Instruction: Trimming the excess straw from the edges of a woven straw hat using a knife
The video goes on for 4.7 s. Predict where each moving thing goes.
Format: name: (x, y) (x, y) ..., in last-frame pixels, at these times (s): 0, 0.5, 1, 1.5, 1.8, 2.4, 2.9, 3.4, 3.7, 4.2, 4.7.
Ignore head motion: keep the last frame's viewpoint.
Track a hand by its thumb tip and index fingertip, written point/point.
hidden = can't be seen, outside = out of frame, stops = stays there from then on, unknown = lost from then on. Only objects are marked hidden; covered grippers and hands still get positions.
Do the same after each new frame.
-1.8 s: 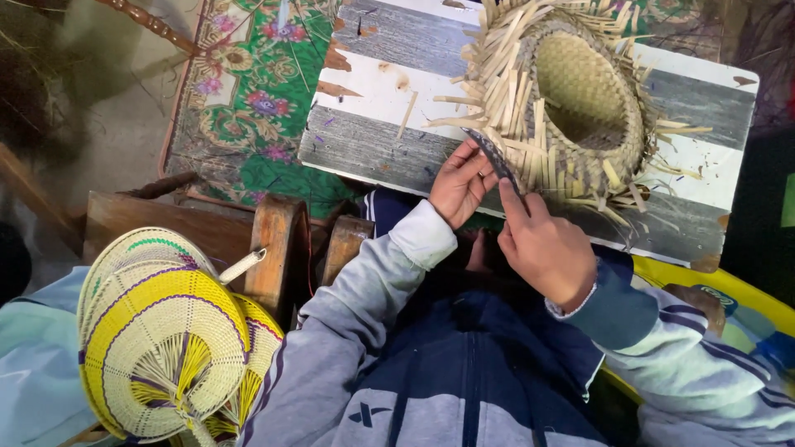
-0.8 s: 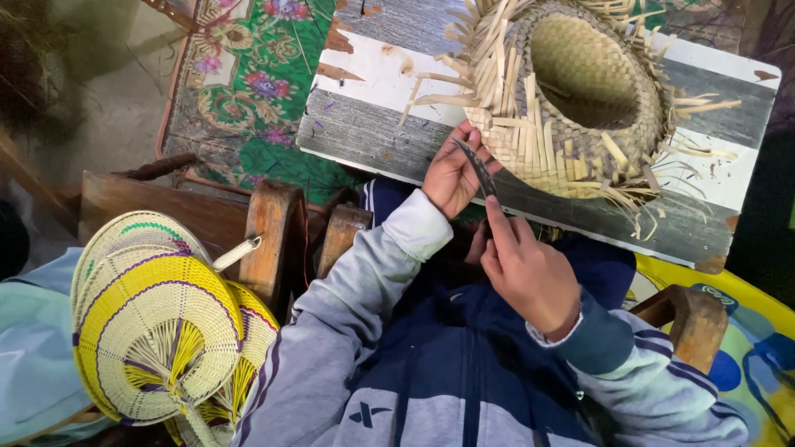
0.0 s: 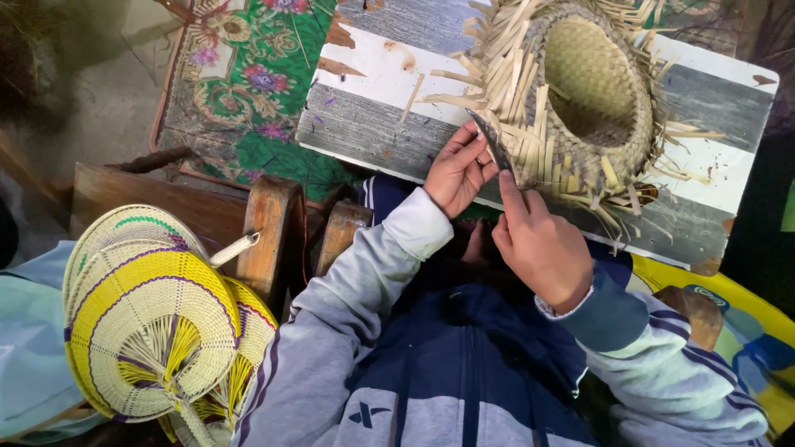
left hand: (481, 140)/(483, 132) (480, 140)/(481, 131) (478, 141)/(483, 130) (482, 140)/(485, 128) (480, 139)/(484, 130) (477, 139)/(479, 134) (478, 133)/(479, 131) (476, 131)/(480, 131) (480, 129)/(481, 130) (482, 122)/(488, 118) (475, 123)/(476, 125)
right hand: (505, 215)/(503, 174) (503, 215)/(500, 175) (497, 219)/(497, 180) (499, 217)/(500, 176) (498, 217)/(498, 177) (497, 217)/(497, 176) (494, 211)/(495, 167) (489, 207)/(493, 168) (521, 147)/(507, 129) (493, 108)/(502, 115) (484, 103)/(497, 101)

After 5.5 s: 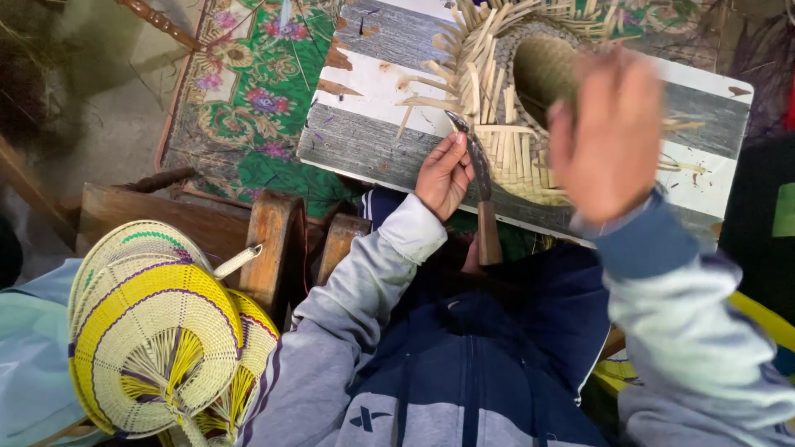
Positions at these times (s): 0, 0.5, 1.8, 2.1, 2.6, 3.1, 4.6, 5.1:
woven straw hat: (540, 97) (549, 101) (554, 105) (555, 109) (555, 109) (547, 113) (541, 111) (544, 105)
curved knife with wooden handle: (483, 189) (480, 188) (489, 194) (498, 193) (494, 194) (487, 189) (474, 179) (471, 178)
left hand: (463, 138)/(463, 137) (459, 140)/(467, 140) (471, 150)/(473, 147) (471, 153)/(477, 146) (473, 152)/(478, 148) (465, 148)/(469, 148) (459, 138)/(463, 138) (453, 139)/(462, 137)
right hand: (567, 93)/(583, 62) (476, 233)/(479, 192) (484, 236)/(488, 196) (492, 228)/(497, 188) (487, 230)/(494, 190) (480, 225)/(489, 184) (468, 213)/(474, 177) (464, 213)/(470, 178)

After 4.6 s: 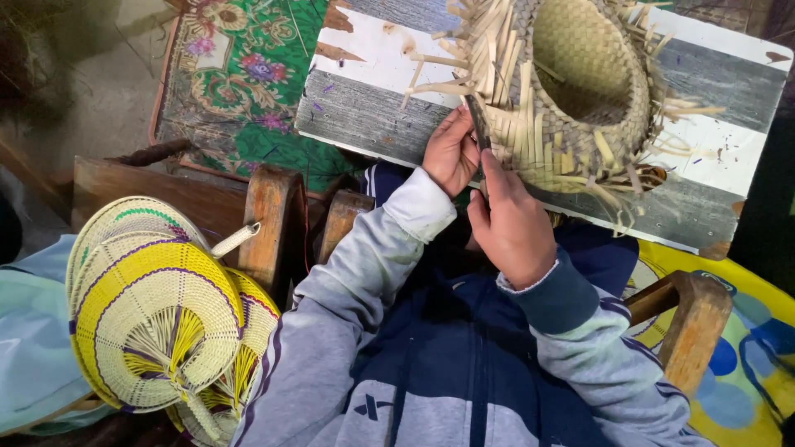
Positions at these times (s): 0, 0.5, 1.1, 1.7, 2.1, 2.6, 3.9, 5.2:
woven straw hat: (560, 77) (563, 71) (565, 68) (563, 67) (556, 64) (553, 62) (557, 60) (559, 60)
left hand: (468, 108)/(473, 108) (463, 109)/(472, 107) (465, 101)/(477, 106) (466, 104)/(472, 112) (467, 102)/(476, 108) (468, 97)/(476, 101) (464, 99)/(475, 90) (461, 90)/(480, 85)
right hand: (478, 191)/(485, 151) (474, 191)/(481, 152) (474, 187)/(484, 146) (460, 189)/(482, 147) (544, 128)/(539, 92) (504, 115)/(502, 103) (487, 101)/(480, 100) (475, 75)/(488, 82)

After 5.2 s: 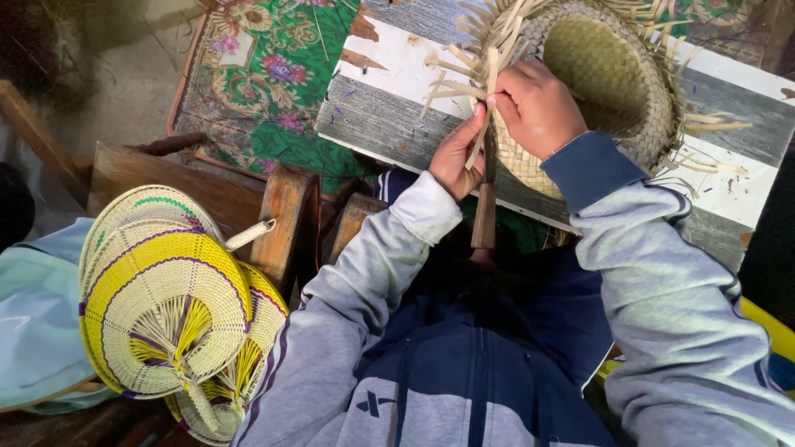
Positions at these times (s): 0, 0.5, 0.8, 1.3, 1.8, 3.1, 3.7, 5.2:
woven straw hat: (579, 84) (579, 84) (568, 89) (582, 88) (587, 96) (585, 102) (578, 92) (579, 97)
curved knife with wooden handle: (489, 176) (487, 175) (488, 176) (492, 179) (520, 188) (517, 186) (502, 166) (511, 167)
short straw strip: (492, 75) (505, 44) (565, 20) (584, 89) stops
left hand: (481, 106)/(500, 103) (479, 106)/(495, 109) (481, 114)/(491, 119) (487, 113)/(498, 118) (490, 125)/(502, 120) (505, 132)/(512, 128) (492, 120)/(495, 126) (495, 113)/(506, 115)
right hand: (496, 93)/(508, 100) (501, 85)/(510, 91) (567, 34)/(556, 32) (472, 223)/(510, 194) (509, 225)/(521, 190) (507, 222)/(519, 185) (494, 209)/(502, 171) (503, 208)/(512, 170)

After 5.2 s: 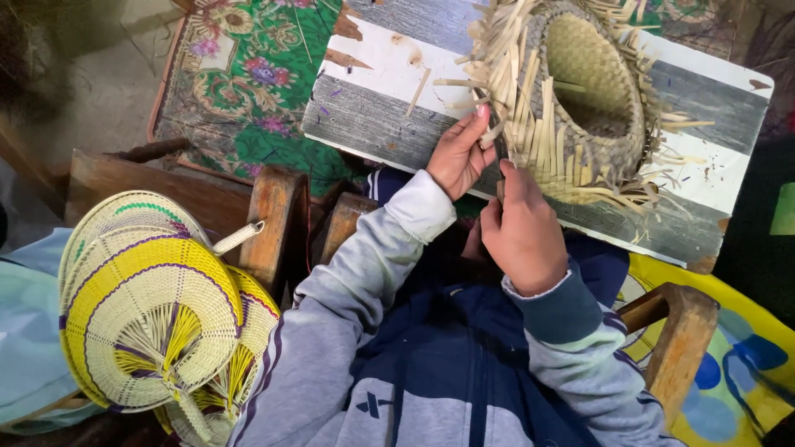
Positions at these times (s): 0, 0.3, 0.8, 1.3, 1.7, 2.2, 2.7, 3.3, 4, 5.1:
woven straw hat: (566, 89) (572, 86) (567, 83) (564, 84) (565, 79) (576, 74) (579, 73) (580, 74) stops
left hand: (485, 108)/(495, 110) (485, 111)/(491, 118) (482, 102)/(489, 110) (484, 105)/(491, 110) (483, 108)/(493, 107) (480, 109)/(485, 113) (481, 106)/(484, 111) (475, 111)/(479, 115) (476, 106)/(483, 109) (478, 114)/(483, 117)
right hand: (497, 201)/(504, 163) (499, 203)/(505, 164) (513, 183)/(522, 156) (499, 123)/(480, 99) (521, 111)/(497, 110) (497, 114)/(501, 114) (496, 106)/(489, 105) (487, 99)/(481, 96) (482, 87)/(478, 83) (562, 167)/(577, 125)

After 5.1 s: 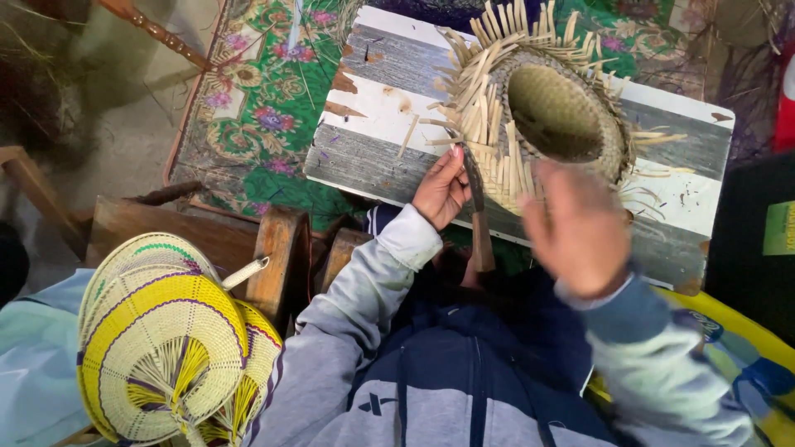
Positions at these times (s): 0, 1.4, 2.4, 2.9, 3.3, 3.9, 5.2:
woven straw hat: (543, 120) (523, 119) (516, 122) (513, 122) (514, 123) (515, 122) (528, 109)
curved knife with wooden handle: (478, 204) (502, 195) (494, 186) (492, 181) (493, 181) (492, 180) (488, 204)
left hand: (459, 153)/(464, 155) (484, 169)/(487, 162) (483, 152)/(488, 138) (480, 149)/(485, 141) (480, 150)/(482, 147) (474, 154)/(477, 152) (469, 150)/(474, 149)
right hand: (527, 198)/(536, 162) (512, 231)/(501, 199) (498, 229)/(501, 186) (493, 226)/(495, 177) (493, 229)/(493, 178) (490, 230)/(491, 178) (521, 187)/(511, 171)

